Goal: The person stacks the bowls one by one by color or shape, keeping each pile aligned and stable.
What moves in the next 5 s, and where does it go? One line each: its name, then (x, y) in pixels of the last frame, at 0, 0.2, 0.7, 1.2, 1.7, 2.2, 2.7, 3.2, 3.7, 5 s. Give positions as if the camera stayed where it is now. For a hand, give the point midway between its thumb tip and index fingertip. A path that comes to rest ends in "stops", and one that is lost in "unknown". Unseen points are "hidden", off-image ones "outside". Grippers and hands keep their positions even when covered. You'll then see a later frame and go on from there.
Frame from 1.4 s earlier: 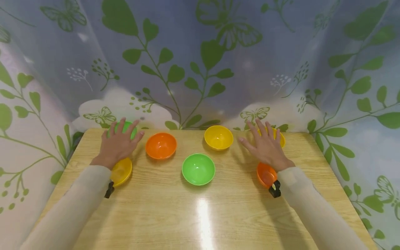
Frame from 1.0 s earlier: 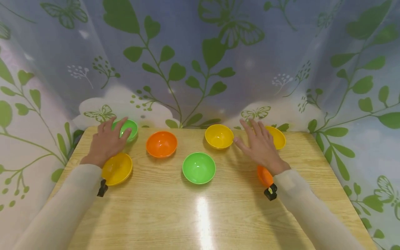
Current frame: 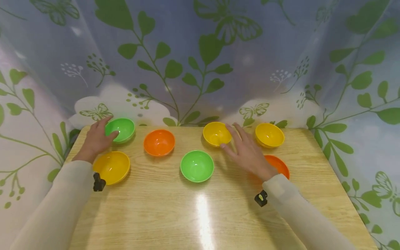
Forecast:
green plastic bowl: (120, 131) (120, 131) (120, 131) (119, 131) (119, 130) (119, 130) (119, 131) (119, 130) (121, 129) (134, 128)
left hand: (119, 124) (119, 124) (114, 126) (113, 127) (112, 128) (112, 129) (113, 129) (113, 128) (116, 128) (127, 125)
right hand: (223, 134) (221, 136) (215, 141) (214, 143) (213, 147) (210, 150) (207, 154) stops

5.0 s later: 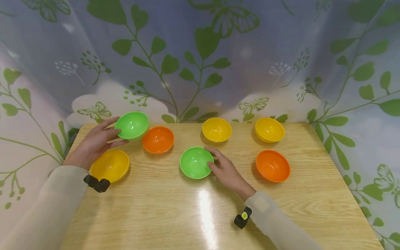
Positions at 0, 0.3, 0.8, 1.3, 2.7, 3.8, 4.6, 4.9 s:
green plastic bowl: (132, 126) (135, 127) (143, 131) (151, 135) (171, 146) (181, 151) (188, 155) (189, 156)
left hand: (125, 123) (128, 124) (135, 127) (143, 130) (163, 139) (172, 142) (179, 145) (181, 146)

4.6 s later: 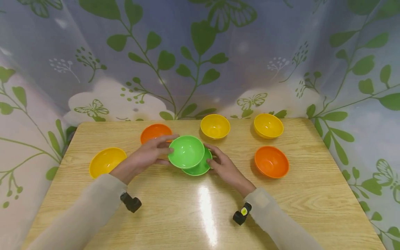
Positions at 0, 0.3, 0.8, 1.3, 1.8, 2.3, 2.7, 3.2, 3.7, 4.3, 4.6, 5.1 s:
green plastic bowl: (186, 152) (188, 153) (190, 155) (194, 156) stops
left hand: (178, 143) (179, 144) (181, 145) (184, 146) (184, 147) (184, 148) (185, 148) (185, 148) (185, 148) (183, 146) (178, 143) (170, 141)

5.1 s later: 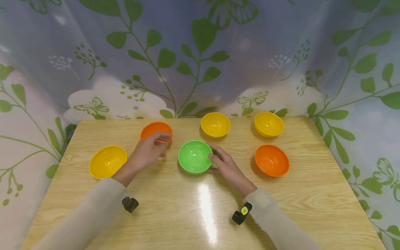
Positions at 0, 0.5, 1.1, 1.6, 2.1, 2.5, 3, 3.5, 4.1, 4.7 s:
left hand: (171, 139) (161, 138) (148, 136) (137, 134) (126, 137) (120, 138) (115, 141) (112, 146) (112, 149) (111, 149)

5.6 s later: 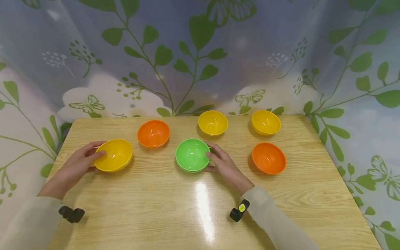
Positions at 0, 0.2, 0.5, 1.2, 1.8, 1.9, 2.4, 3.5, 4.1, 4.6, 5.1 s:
yellow plastic bowl: (113, 156) (116, 154) (119, 153) (127, 148) (133, 146) (135, 146) (142, 143) (161, 141) (169, 143) (173, 145) (179, 146)
left hand: (112, 146) (115, 144) (118, 142) (125, 137) (130, 135) (131, 134) (139, 132) (157, 131) (164, 133) (169, 134) (173, 135)

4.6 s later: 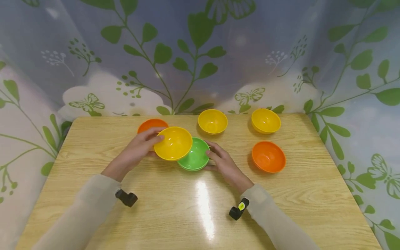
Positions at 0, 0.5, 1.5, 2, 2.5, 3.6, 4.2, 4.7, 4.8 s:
yellow plastic bowl: (173, 144) (178, 145) (184, 147) (190, 149) (192, 150) stops
left hand: (168, 133) (172, 134) (178, 136) (181, 139) (183, 140) (184, 141) (184, 138) stops
right hand: (205, 145) (205, 144) (205, 144) (205, 144) (206, 144) (210, 143) (219, 137) (226, 130) (226, 129)

